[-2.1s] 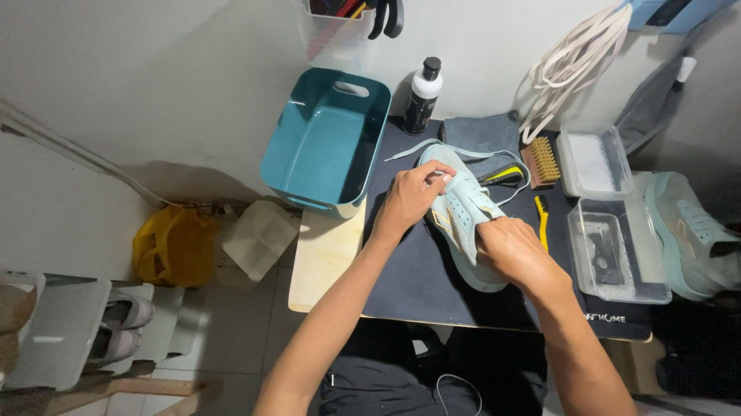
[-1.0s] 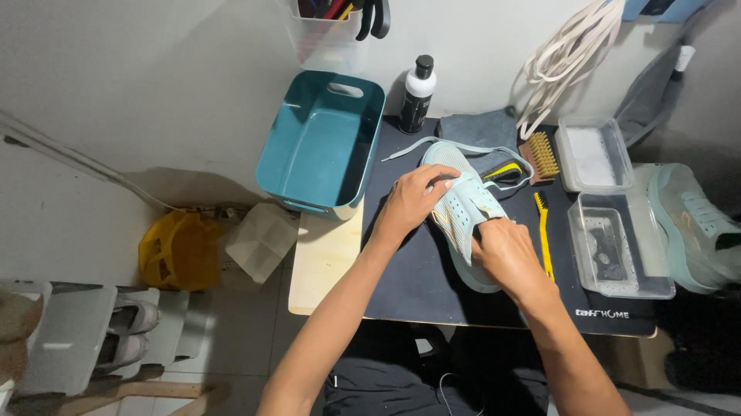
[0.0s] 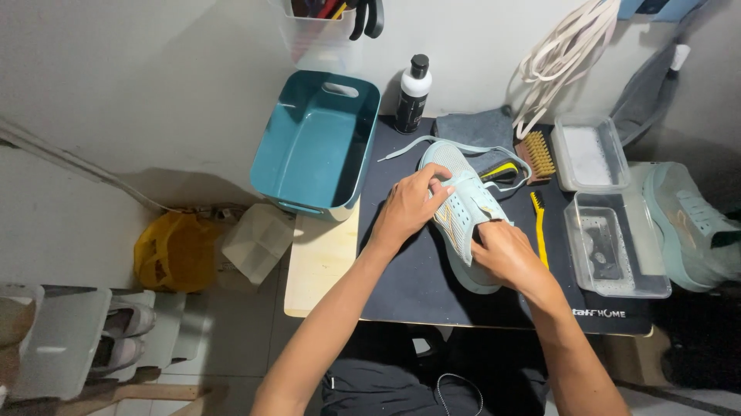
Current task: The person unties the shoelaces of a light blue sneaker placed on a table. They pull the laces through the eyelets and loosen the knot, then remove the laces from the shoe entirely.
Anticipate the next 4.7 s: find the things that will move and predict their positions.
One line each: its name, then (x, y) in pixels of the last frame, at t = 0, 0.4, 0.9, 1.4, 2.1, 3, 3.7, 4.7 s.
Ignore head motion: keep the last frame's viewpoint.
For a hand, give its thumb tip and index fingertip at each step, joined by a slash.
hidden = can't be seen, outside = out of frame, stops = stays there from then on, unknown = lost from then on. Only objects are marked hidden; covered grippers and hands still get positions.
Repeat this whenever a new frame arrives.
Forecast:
light blue shoelace: (487, 150) (487, 150) (487, 150) (493, 149) (494, 152) (490, 152) (494, 154) (491, 177)
left hand: (449, 190)/(450, 176) (445, 189)/(444, 186) (448, 195)/(449, 184) (449, 192)/(448, 183) (447, 189)/(443, 188) (445, 191)/(438, 195) stops
right hand: (466, 243)/(485, 249) (466, 243)/(479, 247) (459, 219)/(471, 233) (470, 231)/(491, 249) (467, 232)/(484, 252) (478, 235)/(484, 256) (480, 236)/(483, 246) (497, 224)/(518, 202)

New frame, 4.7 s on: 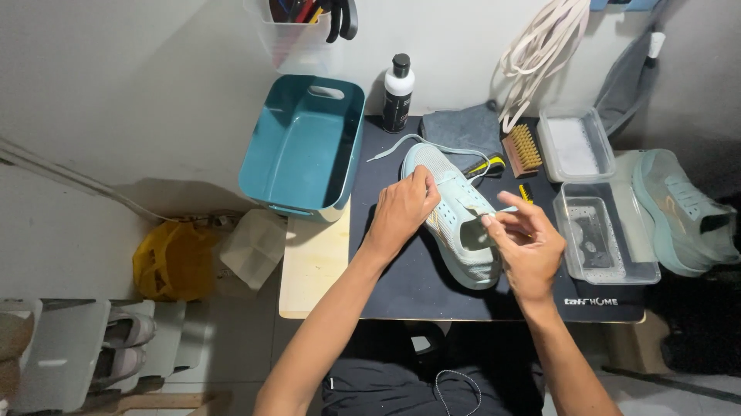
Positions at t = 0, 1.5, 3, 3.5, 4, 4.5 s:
light blue shoelace: (477, 171) (466, 181) (485, 263) (492, 237) (484, 192) (477, 234)
right hand: (484, 217)/(503, 195) (476, 234)/(474, 229) (499, 311)/(502, 330) (509, 257)/(519, 273) (473, 234)/(481, 227) (464, 241)/(465, 243)

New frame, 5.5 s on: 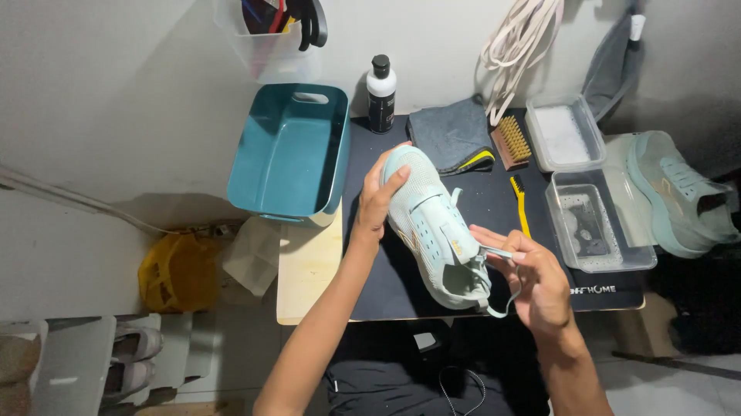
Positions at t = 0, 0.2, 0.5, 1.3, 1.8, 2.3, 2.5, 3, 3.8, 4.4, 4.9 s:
light blue sneaker: (434, 228) (432, 228) (429, 229) (431, 223) (423, 241) (424, 242) (425, 244) (428, 244) (429, 248) stops
light blue shoelace: (498, 275) (486, 257) (476, 244) (502, 290) (482, 276) (487, 280) (477, 272) (476, 273) (469, 263) (461, 160) (453, 169)
left hand: (408, 169)/(409, 150) (402, 169)/(413, 159) (399, 168)/(410, 164) (391, 163)/(402, 157) (414, 164)/(426, 164) (421, 164)/(420, 164) (423, 167)/(424, 165) (423, 165)/(422, 163) (429, 172)/(429, 174) (429, 175)/(431, 177) (431, 178)/(430, 177)
right hand: (512, 257)/(505, 269) (498, 246)/(495, 258) (452, 298)/(456, 300) (539, 338)/(563, 355) (472, 225)/(470, 212) (417, 205)/(425, 204) (434, 168)/(437, 172) (418, 205)/(409, 197) (420, 214)/(420, 208) (418, 215)/(417, 207) (477, 135)/(475, 138)

